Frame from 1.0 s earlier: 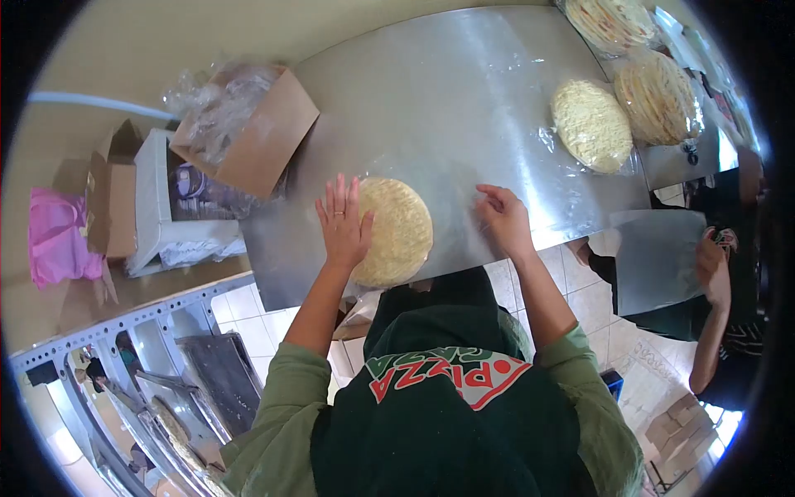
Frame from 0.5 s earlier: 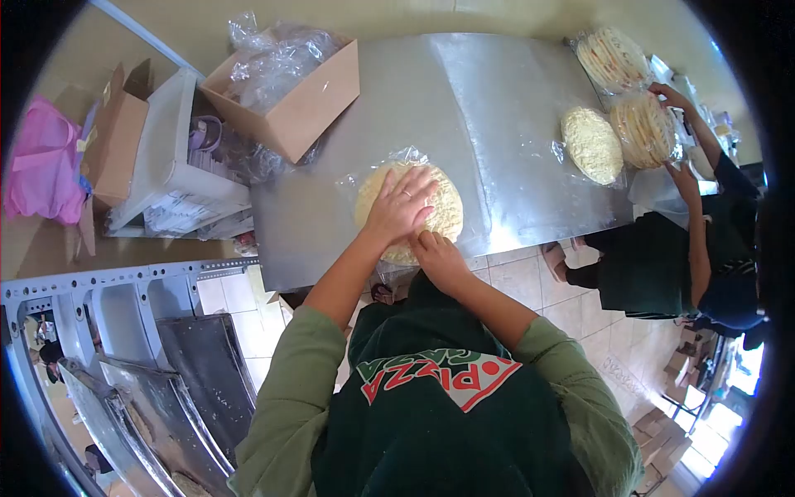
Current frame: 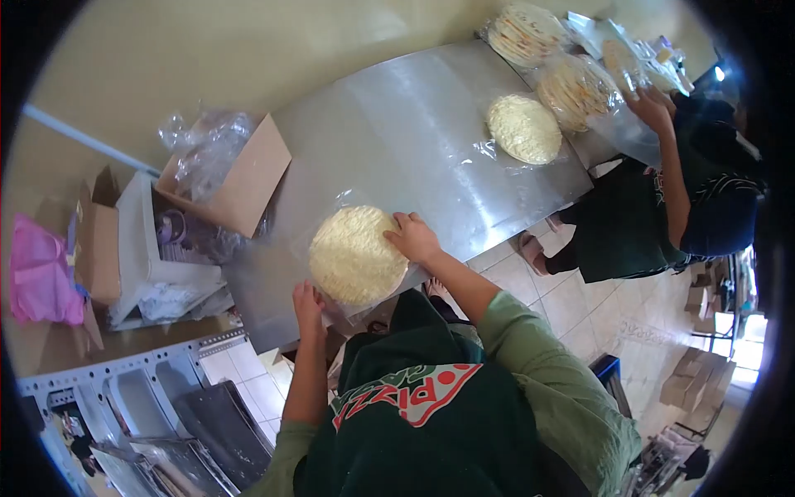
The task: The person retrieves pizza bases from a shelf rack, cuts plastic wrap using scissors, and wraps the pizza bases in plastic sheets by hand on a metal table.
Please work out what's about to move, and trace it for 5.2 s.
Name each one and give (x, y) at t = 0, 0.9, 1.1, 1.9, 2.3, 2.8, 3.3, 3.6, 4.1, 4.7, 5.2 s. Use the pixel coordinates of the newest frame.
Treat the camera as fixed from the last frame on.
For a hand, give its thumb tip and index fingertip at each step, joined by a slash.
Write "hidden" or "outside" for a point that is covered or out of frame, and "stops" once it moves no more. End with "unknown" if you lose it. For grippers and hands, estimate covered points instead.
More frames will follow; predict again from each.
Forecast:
plastic-wrapped cheese pizza base: (359, 255) (378, 205) (408, 158) (532, 125) (524, 125) stops
clear plastic sheet: hidden hidden hidden hidden hidden (206, 158) (190, 169) (198, 218) (300, 194) (379, 211) (370, 238)
left hand: (305, 279)/(303, 276) (346, 199)/(371, 189) (380, 146)/(406, 142) (517, 99)/(534, 105) (418, 79)/(409, 71) (224, 183)/(209, 183) (168, 215)/(166, 213) (155, 276)/(164, 271) (266, 255)/(278, 248) (365, 227)/(353, 211) (314, 269)/(301, 248)
right hand: (387, 233)/(395, 216) (459, 169)/(461, 160) (518, 135)/(517, 134) (544, 161)/(541, 165) (545, 180)/(548, 178) (480, 188)/(480, 178) (272, 199)/(277, 141) (259, 192)/(256, 181) (369, 231)/(382, 164) (410, 195)/(400, 167) (422, 195)/(410, 185)

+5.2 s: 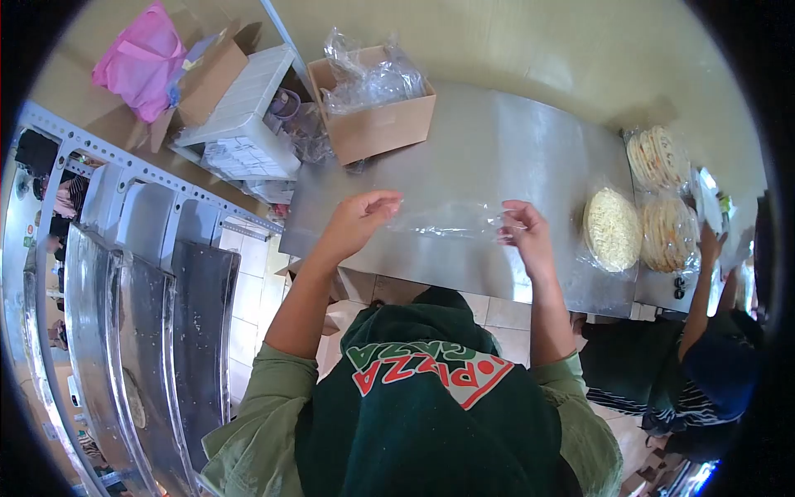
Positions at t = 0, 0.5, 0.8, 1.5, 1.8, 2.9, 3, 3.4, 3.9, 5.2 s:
cardboard box of plastic sheets: (373, 106) (373, 106) (363, 103) (382, 11) (355, 106) stops
clear plastic sheet: (450, 221) (402, 255) (331, 162) (338, 119) hidden hidden hidden hidden hidden hidden
clear plastic sheet: hidden hidden hidden hidden hidden (316, 197) (328, 225) (385, 247) (459, 195) (403, 223)
left hand: (394, 212)/(393, 190) (384, 240)/(380, 218) (286, 185)/(288, 183) (319, 145)/(324, 144) (295, 140)/(269, 144) (247, 166)/(276, 150) (271, 179)/(303, 168) (338, 212)/(358, 216) (418, 247)/(438, 220) (304, 208)/(312, 223)
right hand: (508, 219)/(505, 206) (407, 262)/(417, 206) (395, 144)/(392, 99) (414, 46)/(402, 32) (378, 132)/(373, 124) (379, 146)/(377, 137) (360, 163)/(357, 143) (443, 177)/(437, 175) (496, 187)/(462, 182) (518, 226)/(514, 228)

